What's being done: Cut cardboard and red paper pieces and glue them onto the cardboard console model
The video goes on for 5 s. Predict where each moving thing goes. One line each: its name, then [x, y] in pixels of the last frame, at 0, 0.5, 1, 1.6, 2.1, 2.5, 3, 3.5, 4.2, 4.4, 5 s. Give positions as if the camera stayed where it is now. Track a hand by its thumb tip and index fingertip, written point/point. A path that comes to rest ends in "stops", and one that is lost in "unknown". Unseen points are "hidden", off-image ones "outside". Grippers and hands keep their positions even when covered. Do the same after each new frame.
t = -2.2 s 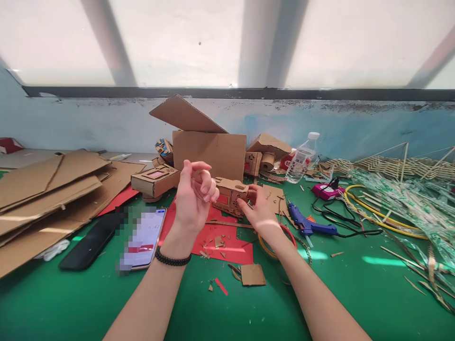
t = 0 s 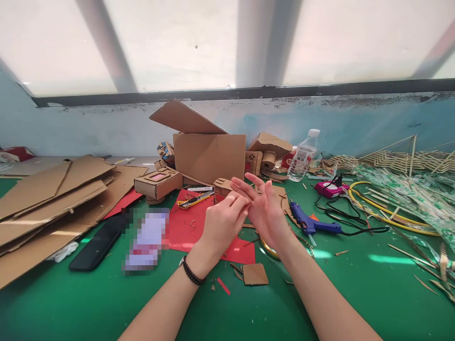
cardboard console model with red screen: [224, 189] [224, 189] [224, 189] [219, 196] [221, 196] [238, 184] [239, 185] [240, 185] [237, 185] [238, 185] [235, 190]
left hand: [244, 205]/[246, 206] [185, 175]/[184, 170] [196, 180]/[202, 174] [206, 186]/[212, 179] [206, 187]/[210, 185] [224, 198]/[224, 199] [215, 192]/[215, 199] [207, 191]/[203, 198] [210, 191]/[211, 197] [211, 192]/[213, 189] [207, 188]/[210, 188]
right hand: [270, 180]/[247, 175] [295, 172]/[281, 170] [269, 180]/[267, 181] [251, 188]/[258, 177] [253, 186]/[258, 181] [268, 179]/[273, 178] [267, 179]/[273, 178] [267, 179]/[274, 178] [265, 180]/[270, 178] [264, 181]/[269, 179] [262, 182]/[267, 178]

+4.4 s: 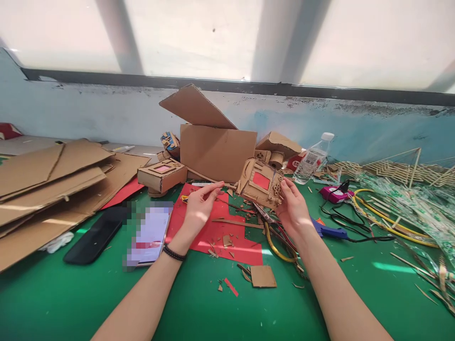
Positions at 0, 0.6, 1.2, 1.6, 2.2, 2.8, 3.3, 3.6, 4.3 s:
cardboard console model with red screen: [262, 184] [257, 189] [251, 195] [244, 197] [226, 185] [222, 192] [232, 192] stops
scissors with yellow and red handles: [273, 233] [273, 233] [273, 233] [273, 233] [273, 233] [274, 230] [282, 214] [279, 198] [282, 186]
cardboard square: [263, 277] [263, 277] [263, 277] [263, 277] [263, 277] [263, 277] [268, 276] [254, 224] [224, 194]
left hand: [222, 188]/[223, 185] [219, 185]/[220, 184] [225, 190]/[215, 170] [233, 198]/[225, 176] [222, 196]/[211, 171] [220, 192]/[217, 175] [275, 290]/[271, 273] [260, 220]/[257, 215] [234, 194]/[226, 187]
right hand: [280, 181]/[282, 180] [277, 182]/[279, 179] [269, 185]/[272, 177] [263, 188]/[265, 179] [262, 212]/[264, 213] [266, 214]/[271, 215] [278, 193]/[281, 197] [278, 189]/[277, 187] [273, 192]/[275, 195]

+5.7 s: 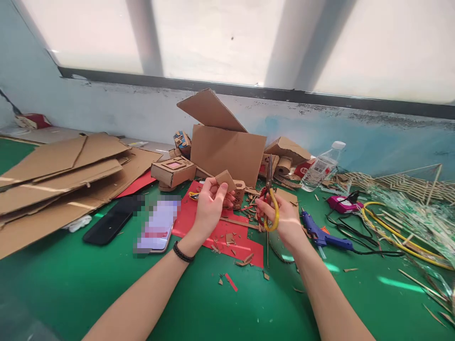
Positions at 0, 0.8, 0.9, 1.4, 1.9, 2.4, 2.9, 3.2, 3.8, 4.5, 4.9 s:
scissors with yellow and red handles: [269, 194] [246, 210] [246, 209] [243, 208] [247, 209] [268, 197] [268, 194] [268, 196] [243, 210] stops
cardboard square: [225, 182] [225, 181] [226, 181] [225, 183] [230, 185] [240, 195] [243, 192] [249, 195] [234, 184] stops
left hand: [229, 181]/[223, 186] [232, 184]/[227, 186] [234, 185]/[229, 188] [234, 186]/[230, 188] [241, 192]/[237, 194] [246, 197]/[244, 203] [248, 198]/[240, 195] [246, 196]/[241, 199] [234, 187]/[229, 187] stops
right hand: [255, 199]/[262, 201] [235, 218]/[242, 217] [236, 217]/[242, 218] [235, 213]/[247, 223] [236, 212]/[248, 224] [258, 194]/[256, 211] [249, 201]/[252, 204] [252, 201]/[256, 202] [231, 217]/[239, 218] [231, 217]/[241, 222] [231, 216]/[238, 222]

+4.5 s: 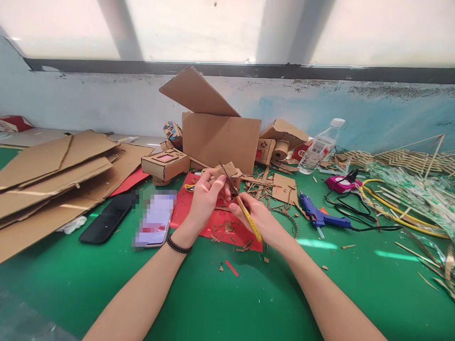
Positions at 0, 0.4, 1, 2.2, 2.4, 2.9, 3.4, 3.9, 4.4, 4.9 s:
scissors with yellow and red handles: [239, 199] [239, 199] [238, 200] [276, 242] [280, 221] [267, 184] [279, 188] [269, 193] [259, 200] [257, 202]
cardboard square: [227, 173] [226, 173] [223, 175] hidden hidden [193, 204] stops
tiny cardboard piece: hidden hidden hidden hidden hidden [226, 188] [255, 191] [249, 192] [244, 178] [240, 176]
left hand: [227, 177]/[224, 178] [227, 177]/[224, 178] [228, 179]/[224, 180] [214, 211]/[210, 207] [214, 209]/[213, 202] [230, 188]/[231, 194] [254, 193]/[253, 194] [250, 182]/[248, 182] [249, 179]/[243, 182] [239, 175]/[237, 176]
right hand: [227, 206]/[238, 211] [226, 206]/[234, 211] [228, 203]/[243, 213] [258, 235]/[277, 250] [267, 223]/[284, 237] [258, 193]/[262, 203] [258, 191]/[258, 195] [252, 197]/[257, 199] [246, 207]/[252, 206] [244, 208]/[251, 209]

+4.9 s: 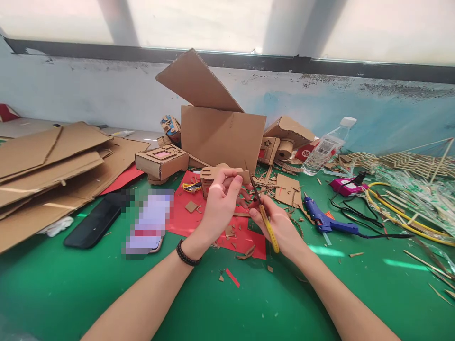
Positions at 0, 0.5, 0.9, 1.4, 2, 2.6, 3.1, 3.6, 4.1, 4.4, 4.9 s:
tiny cardboard piece: [245, 177] [247, 178] [247, 178] [246, 177] [250, 180] [252, 185] [253, 186] [252, 187] [251, 186] [250, 183] [249, 182]
left hand: [244, 176]/[242, 177] [248, 178]/[243, 180] [251, 180]/[244, 182] [247, 178]/[244, 179] [252, 182]/[249, 186] [252, 186]/[252, 190] [255, 188]/[253, 191] [253, 190]/[252, 192] [253, 189]/[248, 193] [251, 183]/[250, 187] [251, 184]/[241, 185]
right hand: [247, 212]/[254, 213] [245, 212]/[255, 215] [247, 211]/[259, 217] [249, 211]/[253, 211] [248, 209]/[256, 217] [248, 209]/[259, 215] [250, 209]/[261, 216] [252, 208]/[266, 214] [251, 210]/[265, 217] [254, 207]/[259, 209] [249, 208]/[255, 213]

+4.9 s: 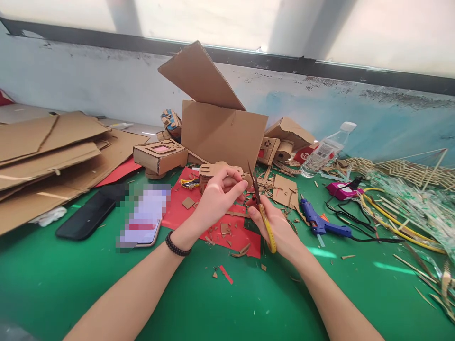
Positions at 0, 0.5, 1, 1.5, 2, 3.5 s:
scissors with yellow and red handles: [259, 205] [285, 196] [282, 194] [260, 205] stops
tiny cardboard piece: [247, 180] [258, 197] [261, 196] [250, 180] [249, 182] [252, 184]
left hand: [249, 183]/[240, 184] [254, 199]/[260, 201] [266, 200]/[257, 198] [254, 185]/[245, 185] [254, 187]/[246, 187] [255, 187]/[250, 193]
right hand: [246, 207]/[251, 212] [262, 197]/[260, 204] [261, 196]/[262, 201] [245, 210]/[249, 209] [244, 210]/[250, 211] [247, 207]/[251, 214]

